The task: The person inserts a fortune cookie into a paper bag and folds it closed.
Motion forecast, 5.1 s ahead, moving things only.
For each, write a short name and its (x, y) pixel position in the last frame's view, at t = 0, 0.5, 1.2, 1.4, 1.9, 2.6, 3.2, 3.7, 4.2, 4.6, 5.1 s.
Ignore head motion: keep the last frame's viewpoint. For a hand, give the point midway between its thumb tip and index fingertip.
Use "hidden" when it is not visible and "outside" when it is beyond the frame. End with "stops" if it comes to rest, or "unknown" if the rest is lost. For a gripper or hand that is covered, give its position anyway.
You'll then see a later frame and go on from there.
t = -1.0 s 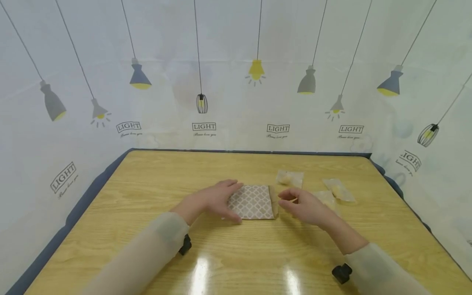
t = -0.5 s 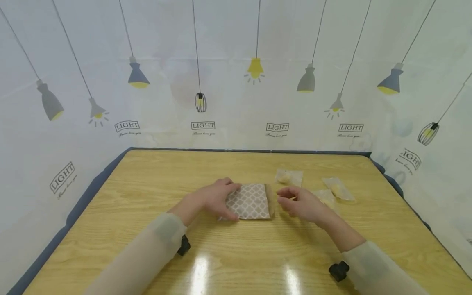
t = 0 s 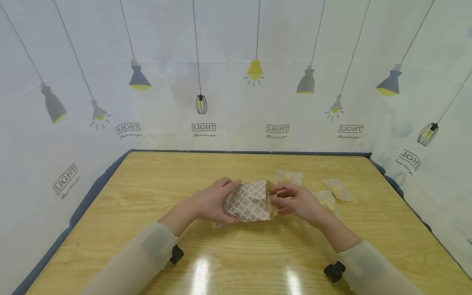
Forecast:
right hand: (270, 194) (265, 190) (264, 191) (261, 192) (255, 198) (260, 184) (263, 178) (263, 191) (266, 189) (278, 185) (320, 188)

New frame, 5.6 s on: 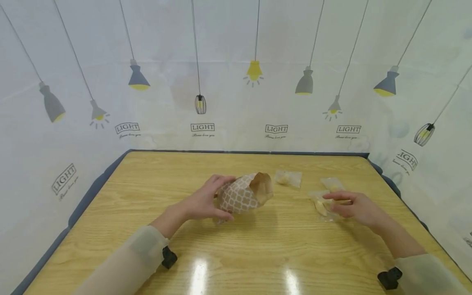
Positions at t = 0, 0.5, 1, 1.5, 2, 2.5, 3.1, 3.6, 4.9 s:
fortune cookie in clear wrapper: (322, 206) (322, 206) (318, 207) (300, 201) (287, 195) (276, 193) (270, 191) (264, 191) (262, 191)
right hand: (322, 199) (315, 202) (310, 201) (299, 193) (289, 187) (281, 185) (274, 183) (269, 186) (267, 187)

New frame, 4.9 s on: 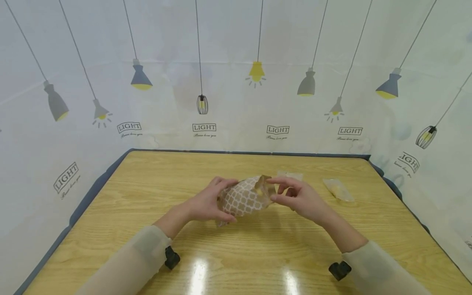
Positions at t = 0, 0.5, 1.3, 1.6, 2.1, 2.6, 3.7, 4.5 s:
fortune cookie in clear wrapper: (339, 190) (339, 190) (339, 190) (339, 190) (339, 190) (336, 194) (307, 189) (278, 186)
right hand: (268, 188) (265, 190) (307, 183) (333, 179) (333, 181) (330, 188) (306, 182) (283, 183)

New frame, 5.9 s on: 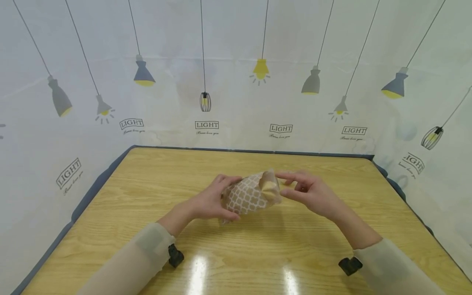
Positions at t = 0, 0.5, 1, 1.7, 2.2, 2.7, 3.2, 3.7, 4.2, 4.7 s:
fortune cookie in clear wrapper: (292, 178) (292, 178) (292, 178) (292, 178) (292, 178) (290, 178) (295, 184) (306, 189) (299, 178) (281, 182)
right hand: (277, 182) (271, 187) (268, 188) (289, 174) (296, 171) (290, 174) (292, 183) (297, 184) (298, 173) (281, 176)

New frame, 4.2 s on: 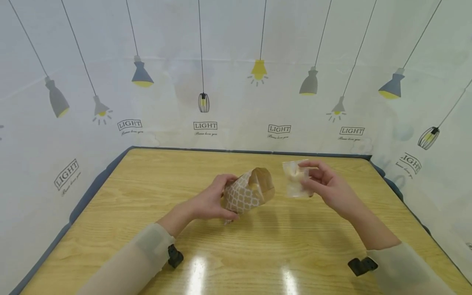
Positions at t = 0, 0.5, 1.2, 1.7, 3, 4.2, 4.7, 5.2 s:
patterned brown paper bag: (248, 192) (247, 194) (248, 197) hidden (249, 198) (251, 197) (248, 184) (256, 183)
fortune cookie in clear wrapper: (296, 178) (279, 183) (268, 186) (265, 184) (260, 189) hidden hidden hidden
right hand: (296, 173) (279, 176) (267, 182) (273, 177) (262, 189) (264, 188) (271, 178) (267, 179)

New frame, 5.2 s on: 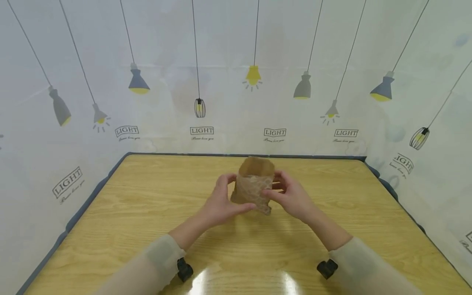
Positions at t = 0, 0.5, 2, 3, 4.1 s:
patterned brown paper bag: (252, 186) (254, 192) (253, 200) (253, 204) (253, 208)

